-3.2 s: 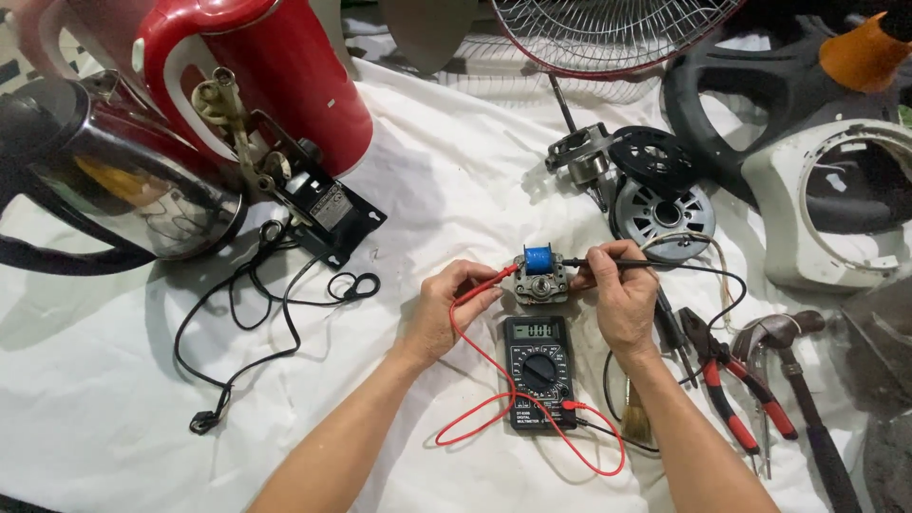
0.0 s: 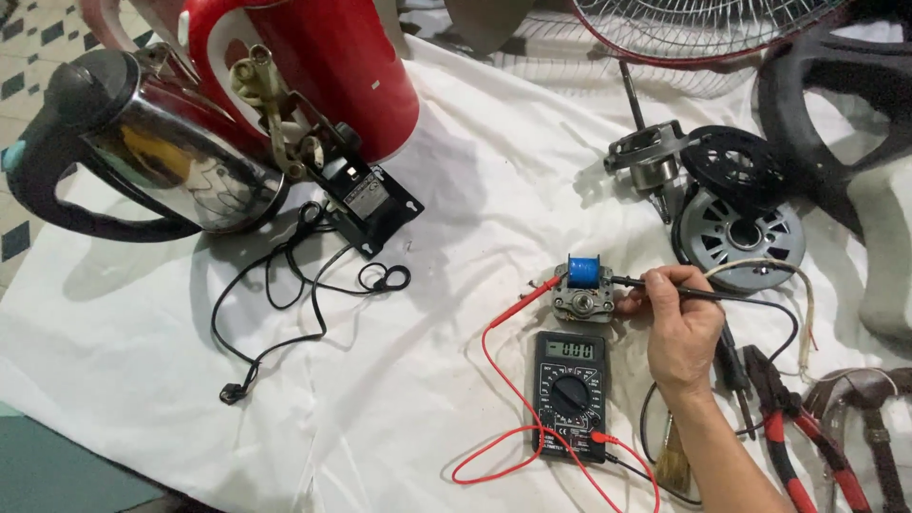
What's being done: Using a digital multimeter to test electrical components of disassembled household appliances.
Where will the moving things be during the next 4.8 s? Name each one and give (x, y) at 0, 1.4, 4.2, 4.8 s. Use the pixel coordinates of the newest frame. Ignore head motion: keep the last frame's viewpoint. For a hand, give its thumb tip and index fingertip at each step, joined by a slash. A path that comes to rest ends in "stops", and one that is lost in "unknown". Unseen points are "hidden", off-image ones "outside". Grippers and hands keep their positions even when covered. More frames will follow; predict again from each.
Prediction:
left hand: outside/(118, 479) outside unknown
right hand: (650, 271)/(639, 281) (668, 265)/(666, 276) (663, 275)/(652, 284) (656, 275)/(645, 283)

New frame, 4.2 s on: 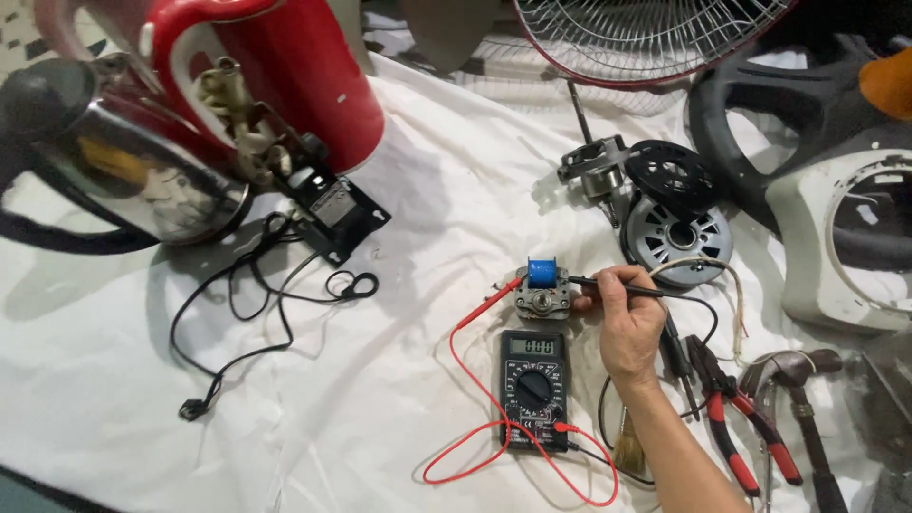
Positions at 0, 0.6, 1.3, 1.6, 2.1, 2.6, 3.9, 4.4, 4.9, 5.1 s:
red multimeter probe: (493, 299) (496, 299) (488, 265) (493, 266) (491, 270) (490, 269) (491, 277) stops
black multimeter probe: (608, 285) (608, 286) (602, 284) (607, 292) (608, 292) (607, 289) (607, 299) (596, 302) stops
right hand: (605, 272)/(596, 281) (599, 272)/(590, 280) (594, 273)/(587, 278) (596, 279)/(588, 282) (600, 275)/(587, 285) (595, 275)/(588, 283) (593, 279)/(583, 293) (581, 285)/(574, 297) (564, 290)/(565, 292) (576, 289)/(577, 291)

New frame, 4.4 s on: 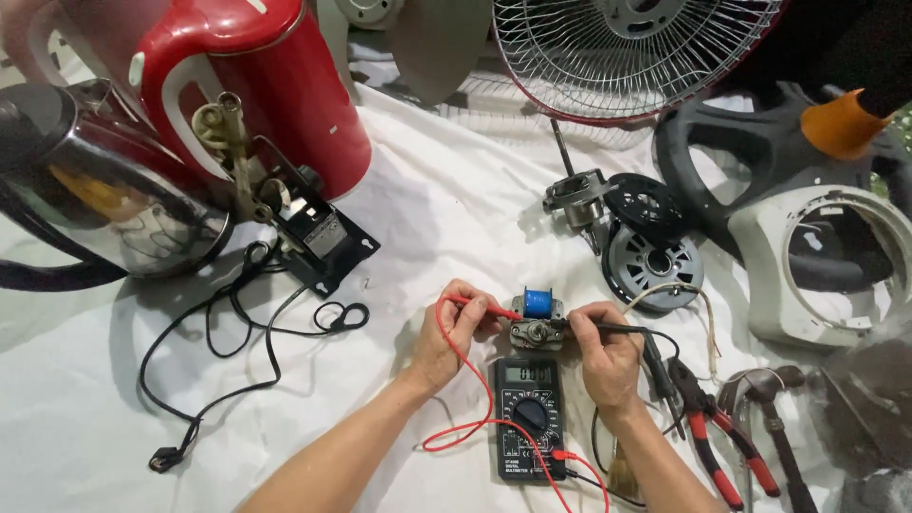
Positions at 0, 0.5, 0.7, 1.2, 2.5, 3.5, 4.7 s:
right hand: (576, 310)/(569, 321) (560, 315)/(561, 317) (571, 313)/(572, 315) (594, 304)/(590, 310) (584, 303)/(580, 307) (575, 309)/(570, 319) (588, 307)/(577, 319)

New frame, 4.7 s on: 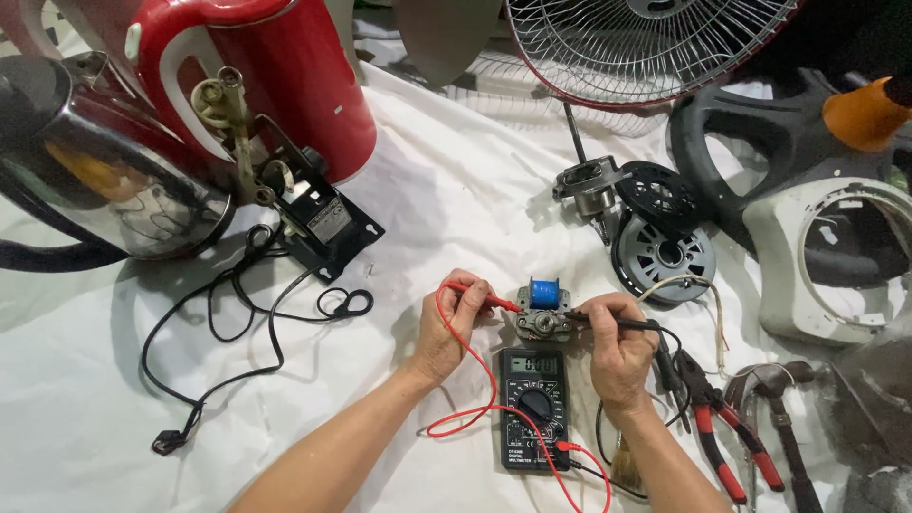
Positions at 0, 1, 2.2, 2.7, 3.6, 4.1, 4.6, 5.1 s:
red multimeter probe: (490, 299) (487, 292) (491, 286) (491, 287) (495, 299) (496, 300) (505, 301) (502, 314)
left hand: (486, 279)/(491, 295) (484, 275)/(489, 290) (490, 275)/(494, 280) (491, 277)/(496, 283) (493, 281)/(499, 292) (496, 281)/(500, 294) (504, 288)/(507, 297) (506, 300)/(511, 312)

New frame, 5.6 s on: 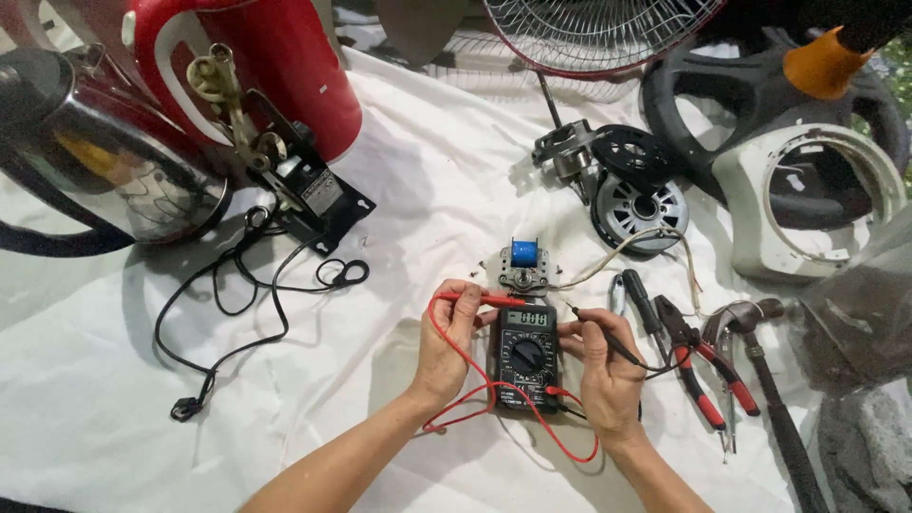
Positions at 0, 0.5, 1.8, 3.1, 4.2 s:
red multimeter probe: (490, 299) (464, 263) (476, 266) stops
black multimeter probe: (604, 333) (599, 281) (584, 278) stops
left hand: (473, 285)/(485, 296) (451, 249)/(461, 262) (475, 256)/(478, 260) stops
right hand: (590, 324)/(581, 315) (591, 271)/(580, 276) (572, 272)/(564, 265) (571, 277)/(561, 274) (579, 273)/(567, 275)

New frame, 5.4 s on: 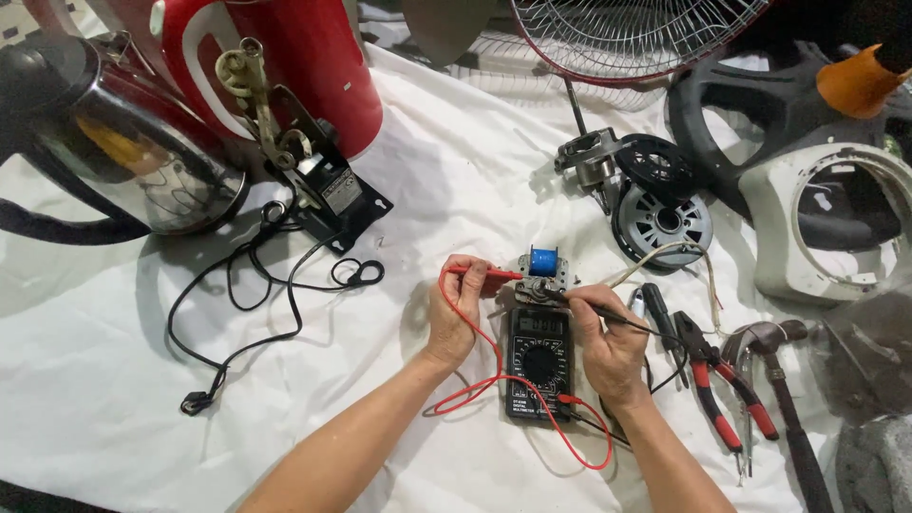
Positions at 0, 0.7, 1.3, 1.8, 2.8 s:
black multimeter probe: (594, 308) (600, 305) (603, 285) (603, 291) (607, 300)
right hand: (578, 297)/(568, 298) (587, 293)/(576, 297) (593, 282)/(587, 275) (591, 285)/(584, 277) (609, 290)/(597, 293)

